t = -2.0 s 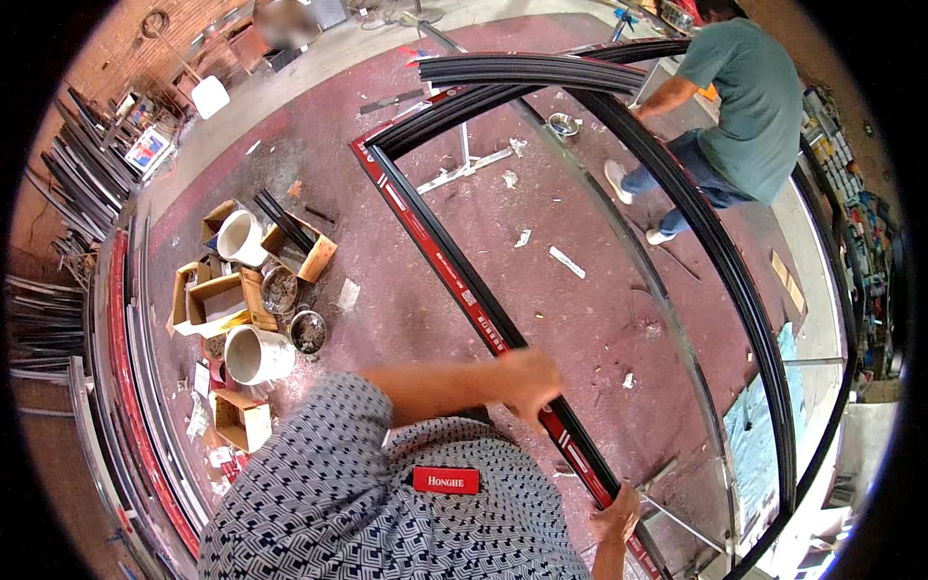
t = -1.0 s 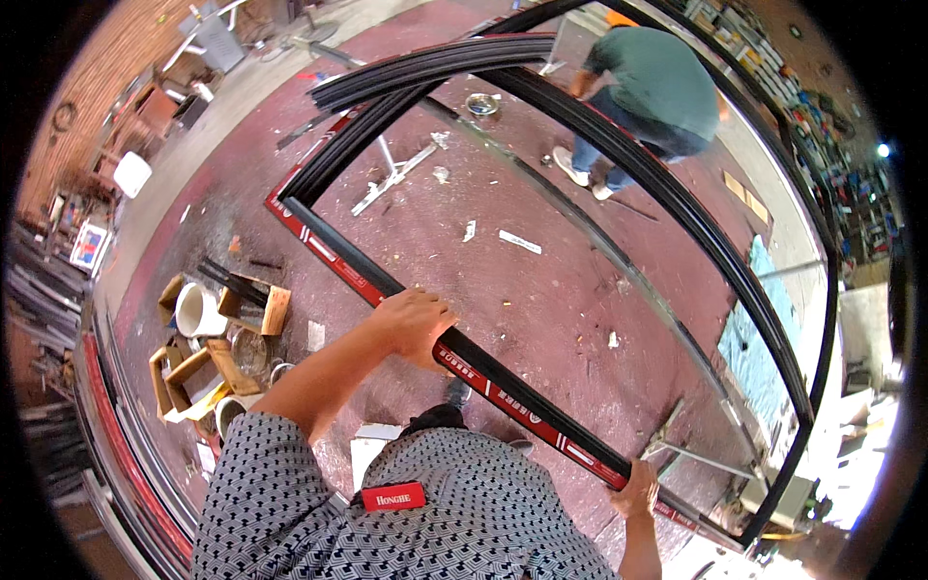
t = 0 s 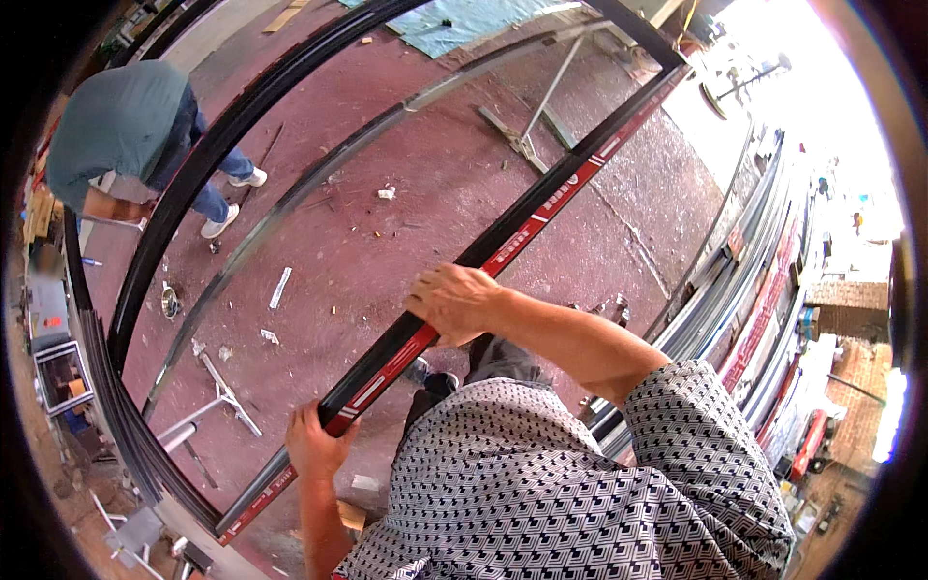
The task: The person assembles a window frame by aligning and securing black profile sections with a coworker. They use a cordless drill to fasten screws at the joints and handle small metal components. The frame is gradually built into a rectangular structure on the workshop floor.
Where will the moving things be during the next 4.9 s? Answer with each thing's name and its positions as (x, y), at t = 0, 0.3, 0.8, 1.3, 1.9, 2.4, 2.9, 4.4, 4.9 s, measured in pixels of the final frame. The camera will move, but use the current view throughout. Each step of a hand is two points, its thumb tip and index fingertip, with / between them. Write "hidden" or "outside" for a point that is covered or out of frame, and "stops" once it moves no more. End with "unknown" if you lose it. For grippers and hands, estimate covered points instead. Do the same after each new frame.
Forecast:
left hand: (360, 420)/(318, 402) (386, 391)/(349, 368) (373, 412)/(339, 384) (382, 396)/(347, 374) (388, 383)/(352, 365) (396, 371)/(353, 360) (396, 368)/(354, 358) (382, 373)/(343, 363) (380, 385)/(335, 372)
right hand: (431, 349)/(422, 307) (425, 342)/(412, 314) (494, 261)/(488, 239) (498, 262)/(488, 232) (500, 272)/(492, 226) (447, 317)/(436, 272) (446, 316)/(436, 270) (431, 325)/(418, 281) (446, 317)/(430, 267)

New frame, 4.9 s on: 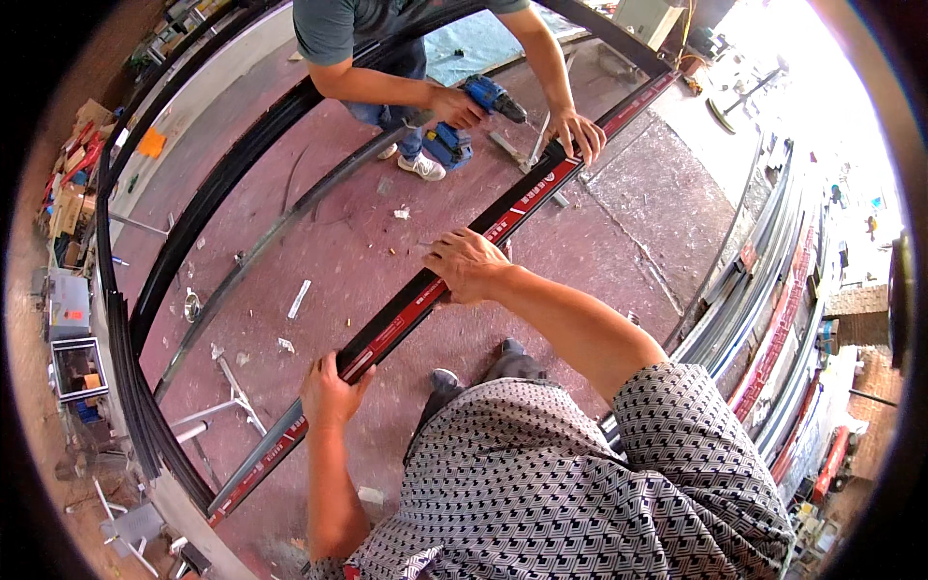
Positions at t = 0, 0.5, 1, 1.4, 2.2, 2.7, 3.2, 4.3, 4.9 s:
left hand: (376, 369)/(335, 356) (328, 417)/(293, 404) (328, 427)/(296, 411) (325, 432)/(296, 411) (326, 434)/(295, 413) (321, 437)/(294, 416) stops

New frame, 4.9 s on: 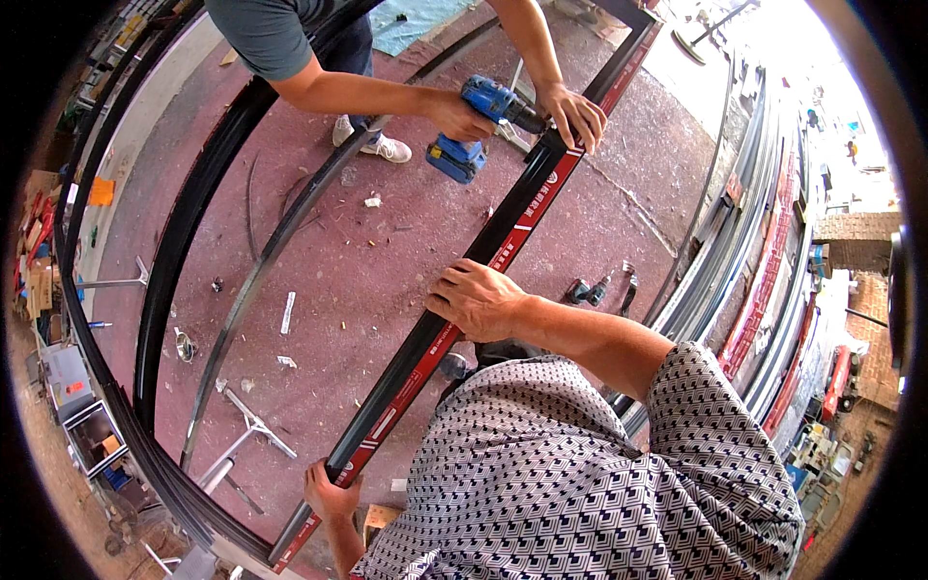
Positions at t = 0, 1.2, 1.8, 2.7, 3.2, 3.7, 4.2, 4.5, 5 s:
right hand: (444, 321)/(431, 299) (454, 332)/(431, 299) (448, 324)/(434, 301) (455, 326)/(432, 298) (457, 328)/(435, 301) (456, 335)/(434, 298) (455, 327)/(436, 297) (457, 334)/(437, 296) (464, 330)/(440, 291)

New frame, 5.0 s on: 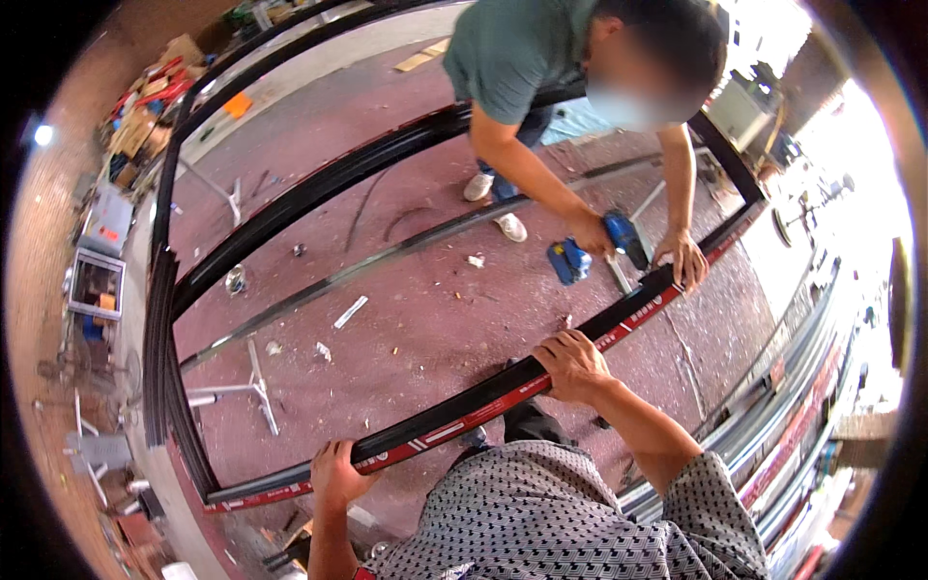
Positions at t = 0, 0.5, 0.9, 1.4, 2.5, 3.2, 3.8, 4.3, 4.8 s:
left hand: (380, 470)/(354, 445) (388, 466)/(357, 440) (392, 463)/(358, 438) (389, 468)/(356, 439) (385, 471)/(358, 445) (396, 473)/(375, 440) (191, 384)/(175, 379) (162, 402)/(151, 407) (186, 404)/(180, 410)
right hand: (537, 390)/(536, 350) (548, 388)/(542, 347) (545, 384)/(545, 343) (543, 388)/(541, 349) (543, 390)/(539, 353) (562, 384)/(552, 349) (537, 402)/(517, 370) (541, 399)/(522, 368) (544, 398)/(525, 368)

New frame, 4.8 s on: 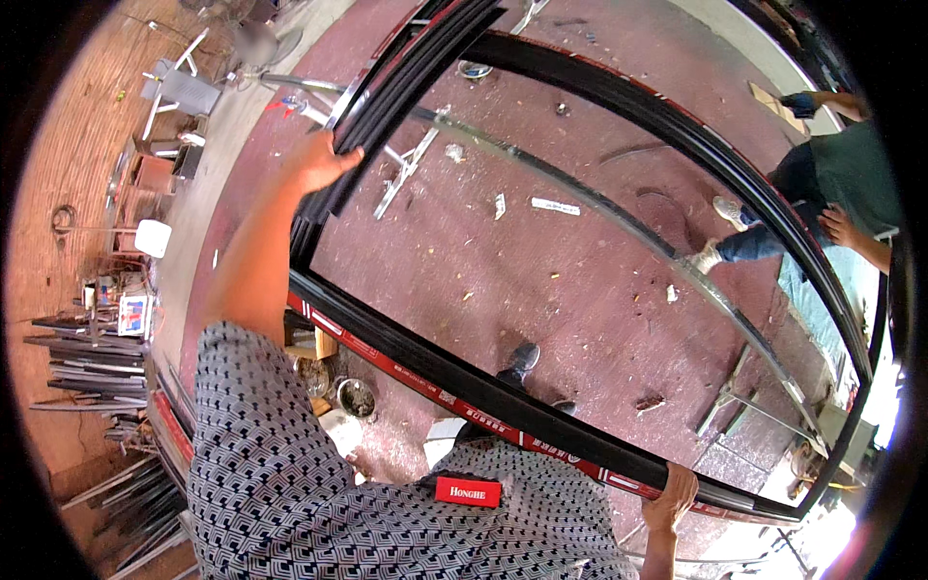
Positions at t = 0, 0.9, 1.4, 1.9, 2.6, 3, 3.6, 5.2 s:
short black profile section with red tape: (399, 80) (666, 365) (750, 479) (757, 526) (798, 520) (816, 481) (824, 437) (798, 420)
left hand: (366, 151)/(343, 145) (595, 444)/(578, 432) (687, 525)/(691, 498) (729, 509)/(744, 498) (762, 532)/(790, 516) (765, 534)/(784, 499) (786, 501)/(790, 477) (775, 479)/(771, 454)
right hand: (650, 487)/(672, 464) (632, 488)/(665, 462) (704, 529)/(718, 504) (755, 530)/(749, 511) (791, 534)/(789, 512) (806, 504)/(803, 480) (795, 487)/(800, 451) (784, 458)/(792, 424)

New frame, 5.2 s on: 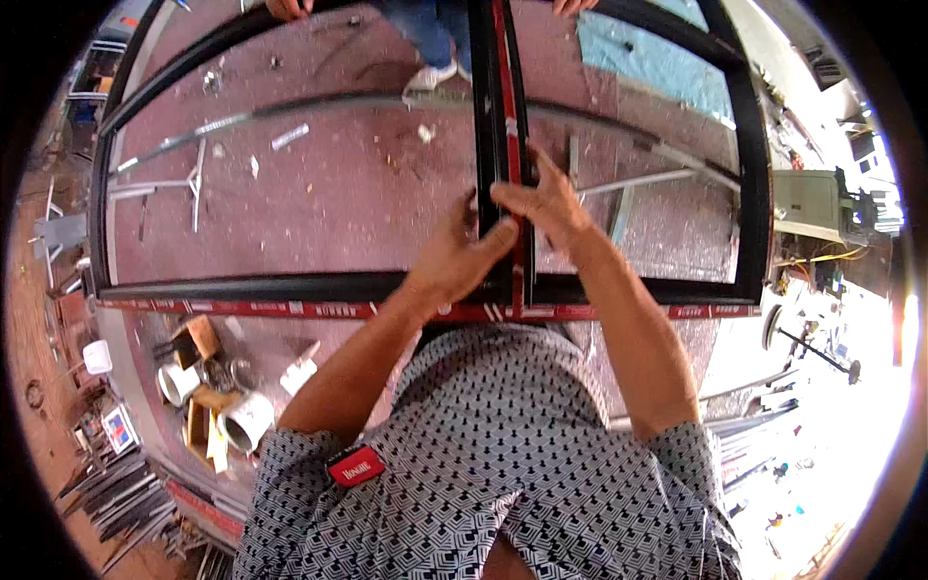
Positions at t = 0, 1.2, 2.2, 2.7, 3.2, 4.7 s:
short black profile section with red tape: (502, 123) (546, 190) (572, 177) (562, 174) (571, 174) (569, 190)
left hand: (511, 226)/(489, 196) (473, 322)/(426, 289) (384, 301)/(390, 288) (383, 300)/(389, 289) (389, 297)/(396, 284) (375, 299)/(384, 286)
right hand: (493, 184)/(521, 141) (545, 189)/(538, 149) (618, 175)/(594, 173) (558, 213)/(576, 178) (575, 218)/(580, 180) (564, 216)/(576, 180)

